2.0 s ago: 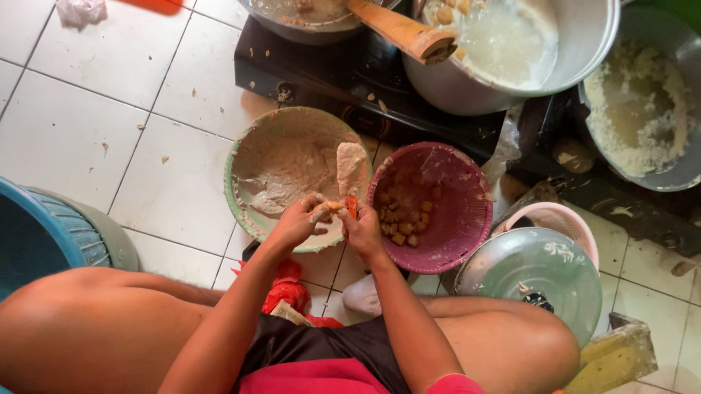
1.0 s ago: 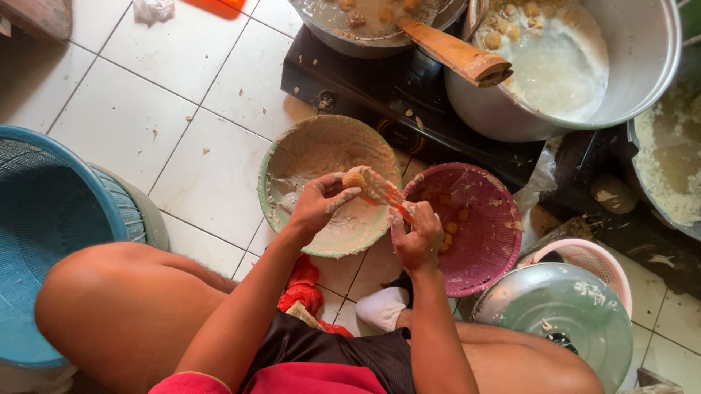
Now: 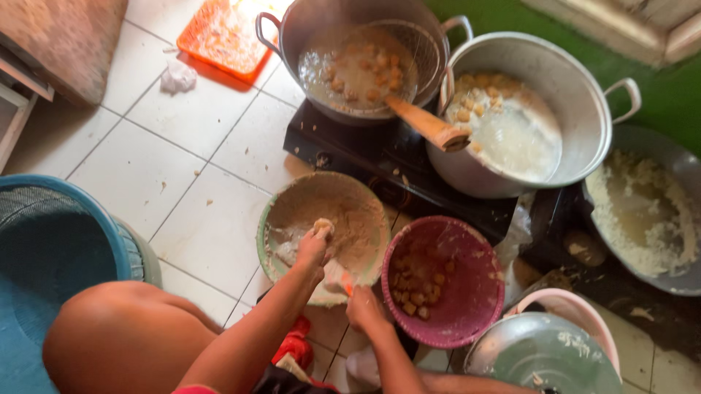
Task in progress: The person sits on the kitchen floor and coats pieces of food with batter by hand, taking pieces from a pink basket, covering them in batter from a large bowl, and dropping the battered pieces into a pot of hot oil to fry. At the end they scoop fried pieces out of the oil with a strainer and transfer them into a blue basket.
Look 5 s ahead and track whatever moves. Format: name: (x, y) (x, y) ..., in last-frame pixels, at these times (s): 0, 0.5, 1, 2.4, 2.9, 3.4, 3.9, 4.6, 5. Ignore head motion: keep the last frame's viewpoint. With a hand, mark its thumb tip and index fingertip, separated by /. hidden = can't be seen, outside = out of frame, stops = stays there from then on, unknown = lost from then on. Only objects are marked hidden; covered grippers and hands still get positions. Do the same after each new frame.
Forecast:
orange plastic spatula: (343, 281) (341, 287) (341, 287) (341, 287) (343, 286) (318, 268) (282, 267) (356, 246) (371, 247)
golden tofu piece: hidden hidden hidden (410, 232) (264, 231) (246, 268) (257, 269) (340, 262) (342, 267)
left hand: (331, 217)/(332, 212) (315, 164)/(313, 151) (265, 242)/(245, 239) (320, 230)/(326, 225) (262, 225)/(265, 224) (255, 263)/(249, 258) (263, 264)/(259, 264) (340, 264)/(334, 258) (345, 266)/(347, 264)
right hand: (352, 300)/(355, 298) (339, 308)/(351, 290) (421, 284)/(431, 281) (416, 233)/(410, 230) (350, 299)/(356, 285) (333, 279)/(335, 279) (285, 277)/(283, 270) (342, 266)/(347, 269) (360, 267)/(361, 264)

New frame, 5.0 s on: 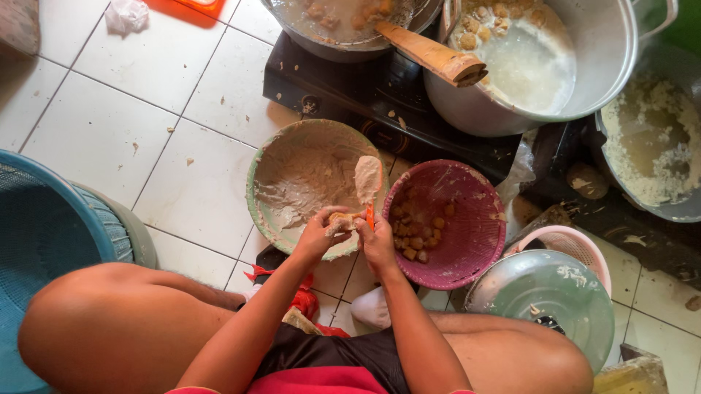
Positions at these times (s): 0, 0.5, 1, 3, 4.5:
orange plastic spatula: (369, 197) (351, 206) (369, 196) (346, 237) (345, 240)
golden tofu piece: (341, 220) (311, 180) (331, 181) hidden hidden
left hand: (343, 219)/(345, 216) (310, 178)/(311, 177) (327, 198)/(334, 170) (469, 50)/(474, 34) (343, 248)/(344, 240)
right hand: (358, 219)/(359, 216) (361, 220)/(350, 232) (379, 213)/(378, 213) (388, 224)/(396, 222) (442, 207)/(445, 207)

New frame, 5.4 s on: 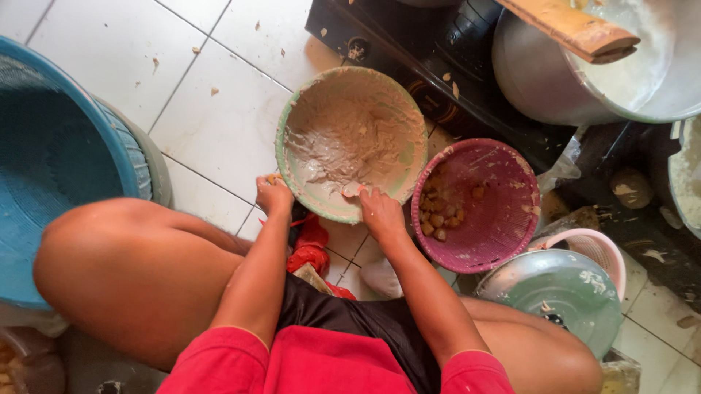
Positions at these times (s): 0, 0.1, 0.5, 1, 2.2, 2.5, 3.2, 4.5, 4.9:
orange plastic spatula: (357, 192) (352, 191) (316, 187) (378, 173) (369, 173) (392, 170) (378, 177) (368, 210) (368, 210)
golden tofu piece: (272, 178) (273, 179) (274, 180) (360, 185) (342, 164) (353, 158) (341, 129) hidden hidden
left hand: (276, 175)/(268, 174) (278, 173)/(273, 172) (276, 175)/(274, 177) (356, 182)/(355, 176) (350, 162)/(341, 146) (355, 158)/(355, 134) (345, 145)/(345, 130) (341, 177)/(339, 163) (376, 180)/(380, 176)
right hand: (367, 201)/(366, 192) (363, 195)/(361, 189) (321, 192)/(315, 189) (358, 198)/(363, 192) (381, 194)/(372, 195) (400, 189)/(397, 186) (389, 199)/(392, 196) (431, 210)/(444, 192) (432, 181)/(436, 170)

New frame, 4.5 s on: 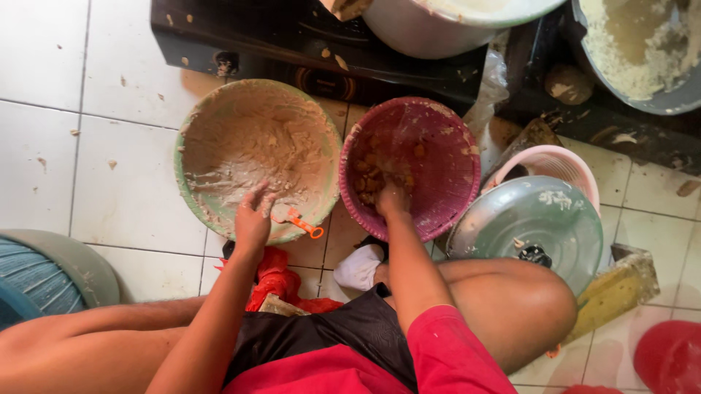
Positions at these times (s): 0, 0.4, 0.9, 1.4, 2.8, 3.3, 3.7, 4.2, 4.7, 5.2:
orange plastic spatula: (296, 220) (296, 220) (297, 216) (271, 204) (299, 177) (312, 166) (298, 191) (294, 215) (303, 218) (303, 218)
golden tofu piece: hidden (353, 156) (212, 204) (216, 232) (260, 158) (272, 159) (232, 147) hidden hidden hidden
left hand: (272, 196)/(267, 182) (304, 186)/(311, 177) (200, 194)/(213, 188) (215, 225)/(216, 224) (263, 152)/(264, 150) (279, 178)/(271, 143) (242, 155)/(244, 147) (220, 23)/outside (278, 191)/(270, 168) (301, 197)/(305, 181)
right hand: (381, 187)/(387, 163) (357, 164)/(358, 152) (325, 224)/(323, 213) (291, 210)/(291, 208) (320, 184)/(305, 197) (327, 177)/(328, 172) (316, 199)/(321, 194) (313, 213)/(326, 209) (405, 175)/(425, 161) (400, 160)/(413, 148)

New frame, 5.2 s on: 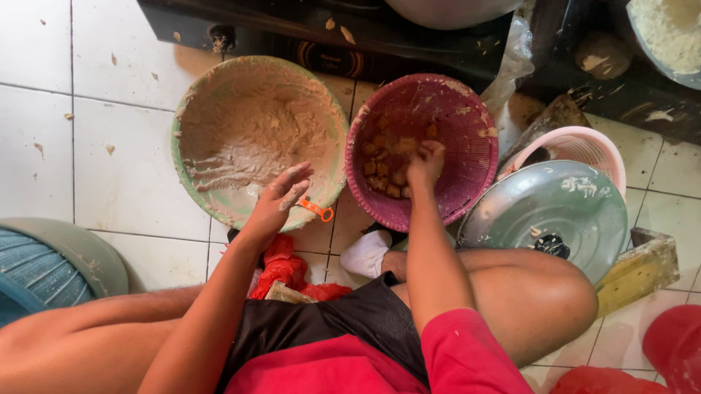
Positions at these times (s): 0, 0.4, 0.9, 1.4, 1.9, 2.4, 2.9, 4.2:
orange plastic spatula: (307, 204) (307, 204) (307, 204) (307, 204) (305, 198) (264, 179) (227, 186) (321, 160)
golden tofu piece: hidden (357, 147) (315, 160) (295, 169) (191, 198) (212, 206) (214, 208) (288, 148)
left hand: (306, 184)/(309, 166) (349, 162)/(348, 145) (311, 169)/(309, 160) (289, 178)/(300, 171) (193, 199)/(192, 204) (211, 200)/(210, 199) (209, 198)/(212, 200) (288, 173)/(286, 144)
right hand: (411, 142)/(425, 128) (363, 147)/(363, 139) (318, 174)/(319, 160) (301, 171)/(298, 165) (330, 220)/(322, 199) (286, 183)/(284, 176) (242, 202)/(234, 187) (345, 181)/(340, 168)

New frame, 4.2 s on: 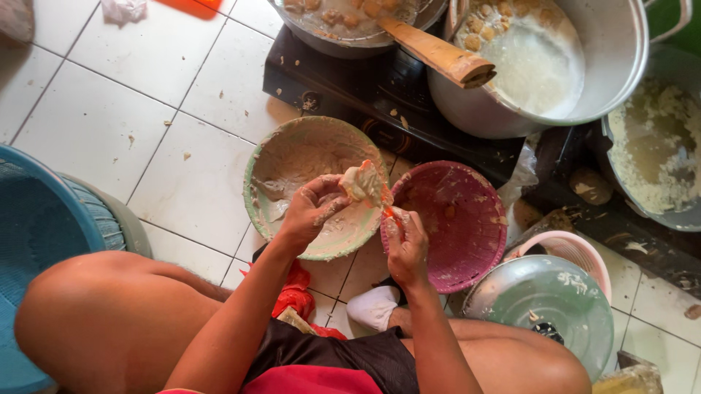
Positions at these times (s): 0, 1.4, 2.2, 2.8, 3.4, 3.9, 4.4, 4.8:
orange plastic spatula: (378, 197) (343, 239) (343, 239) (343, 239) (320, 218) (288, 232) (370, 197) (375, 197)
golden tofu piece: hidden hidden hidden (328, 207) (248, 239) (244, 235) (353, 220) (358, 220)
left hand: (347, 202)/(348, 182) (318, 204)/(309, 177) (328, 219)/(328, 203) (320, 213)/(324, 199) (256, 231)/(248, 233) (243, 226)/(240, 224) (351, 221)/(352, 215) (348, 218)/(355, 219)
right hand: (390, 220)/(387, 209) (419, 236)/(425, 233) (407, 206)/(412, 205) (353, 226)/(358, 230) (337, 227)/(336, 225) (301, 241)/(294, 238) (353, 220)/(357, 217) (361, 218)/(363, 219)

